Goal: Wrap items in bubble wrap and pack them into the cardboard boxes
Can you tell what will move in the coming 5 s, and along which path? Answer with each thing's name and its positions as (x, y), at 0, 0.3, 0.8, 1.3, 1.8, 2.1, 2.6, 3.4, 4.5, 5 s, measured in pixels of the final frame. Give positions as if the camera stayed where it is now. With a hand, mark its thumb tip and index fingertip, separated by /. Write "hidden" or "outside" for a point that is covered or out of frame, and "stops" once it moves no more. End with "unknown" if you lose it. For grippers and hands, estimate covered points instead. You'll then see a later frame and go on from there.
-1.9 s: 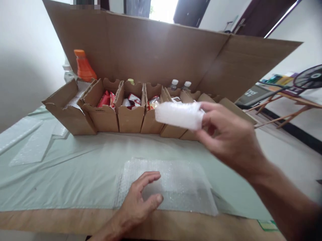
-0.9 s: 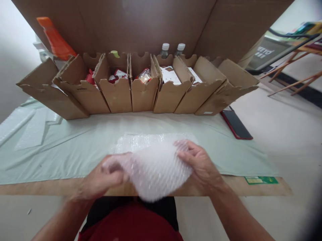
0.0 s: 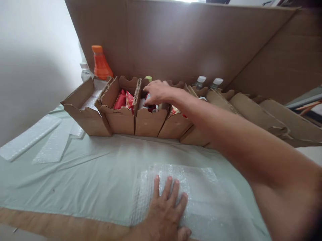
bubble wrap sheet: (144, 102) (145, 97) (167, 189) (182, 187) (235, 172) (182, 192) (195, 191) stops
bubble wrap sheet: hidden hidden hidden hidden hidden hidden hidden hidden (193, 226) outside
left hand: (192, 234)/(187, 194) (193, 230)/(187, 195) (167, 192)/(170, 178) (157, 213)/(155, 165) (158, 213)/(153, 209) (140, 184)/(143, 174) (172, 229)/(169, 212) (168, 221)/(169, 206) (186, 225)/(175, 209) outside/(181, 231)
right hand: (147, 105)/(145, 97) (150, 96)/(147, 91) outside (231, 215)/(222, 215) unknown

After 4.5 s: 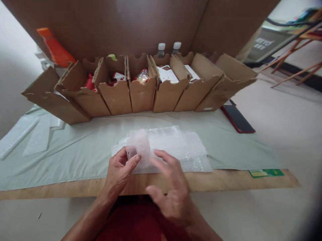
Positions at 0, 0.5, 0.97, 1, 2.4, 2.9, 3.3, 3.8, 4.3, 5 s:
bubble wrap sheet: (139, 149) (142, 182) (159, 144) (160, 142) (142, 139) (142, 139) (142, 139) (142, 139) hidden hidden
bubble wrap sheet: (59, 82) (59, 82) (59, 82) (59, 82) (59, 82) (57, 74) (42, 55) (135, 142) (161, 156) (164, 149)
stack of bubble wrap sheets: (169, 154) (169, 154) (169, 154) (169, 154) (169, 154) (169, 154) (169, 154) (169, 154) (169, 154) (160, 158)
left hand: (141, 154)/(140, 151) (121, 176)/(143, 162) unknown
right hand: (152, 180)/(156, 155) (164, 174)/(165, 143) (190, 135)/(194, 124) (188, 134)/(193, 123) unknown

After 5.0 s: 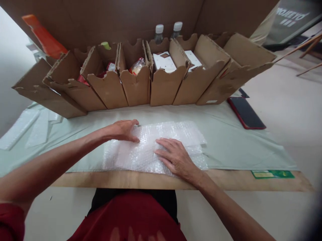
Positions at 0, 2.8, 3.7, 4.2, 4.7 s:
cardboard box with red snack packets: (239, 70) (239, 70) (244, 98) (227, 118) (217, 117)
left hand: (139, 141)/(137, 125) (84, 146)/(82, 129) (129, 143)/(131, 132) (145, 155)/(147, 138) (184, 142)/(179, 123)
right hand: (161, 155)/(155, 153) (155, 149)/(150, 148) (244, 100)/(239, 107) outside (259, 127)/(241, 118)

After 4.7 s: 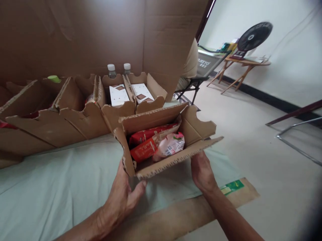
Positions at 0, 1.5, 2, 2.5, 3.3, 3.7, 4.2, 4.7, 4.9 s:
bubble wrap sheet: hidden outside outside outside (61, 197) (47, 205) (41, 199) (49, 199) (56, 202)
cardboard box with red snack packets: (164, 144) (139, 125) stops
left hand: (141, 175)/(135, 153) outside/(5, 237) outside outside (72, 195)/(76, 180) outside/(69, 208) (54, 222)/(60, 204) (55, 240)/(57, 224) (58, 230)/(66, 216)

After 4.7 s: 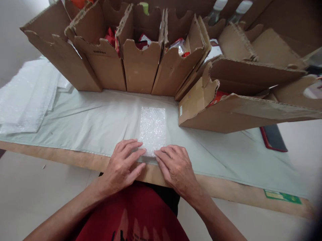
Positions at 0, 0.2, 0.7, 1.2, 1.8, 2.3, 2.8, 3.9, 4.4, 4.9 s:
bubble wrap sheet: (153, 131) (156, 136) (156, 133) (157, 133) (161, 142) (182, 174) hidden (259, 100) stops
cardboard box with red snack packets: (247, 99) (247, 99) (247, 99) (247, 99) (247, 99) (247, 99) (257, 103) (261, 97) (249, 109) hidden
left hand: (141, 158)/(146, 150) (141, 153)/(147, 148) (143, 148)/(146, 139) (147, 143)/(150, 136) (141, 146)/(140, 132) (173, 175)/(177, 172) (226, 116)/(244, 112) (202, 121)/(220, 84) (207, 121)/(201, 107) (197, 75)/(178, 64)
right hand: (159, 155)/(154, 154) (158, 157)/(154, 153) (161, 152)/(156, 148) (161, 151)/(157, 144) (163, 146)/(160, 140) (182, 174)/(179, 163) unknown

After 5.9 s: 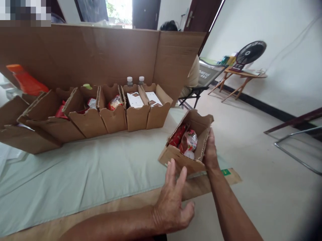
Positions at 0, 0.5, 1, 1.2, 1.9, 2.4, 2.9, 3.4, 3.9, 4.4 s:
cardboard box with red snack packets: (166, 134) (190, 132) (177, 104) (168, 101) stops
cardboard box with white carton: (157, 106) (157, 106) (157, 106) (157, 106) (173, 128) (193, 153) (127, 131) (138, 123) stops
left hand: (186, 202)/(184, 167) (154, 179)/(161, 170) (154, 182)/(161, 173) (154, 182)/(162, 174) (142, 162)/(139, 146) (157, 151)/(151, 133) (100, 153)/(90, 140) (84, 182)/(85, 168) outside outside

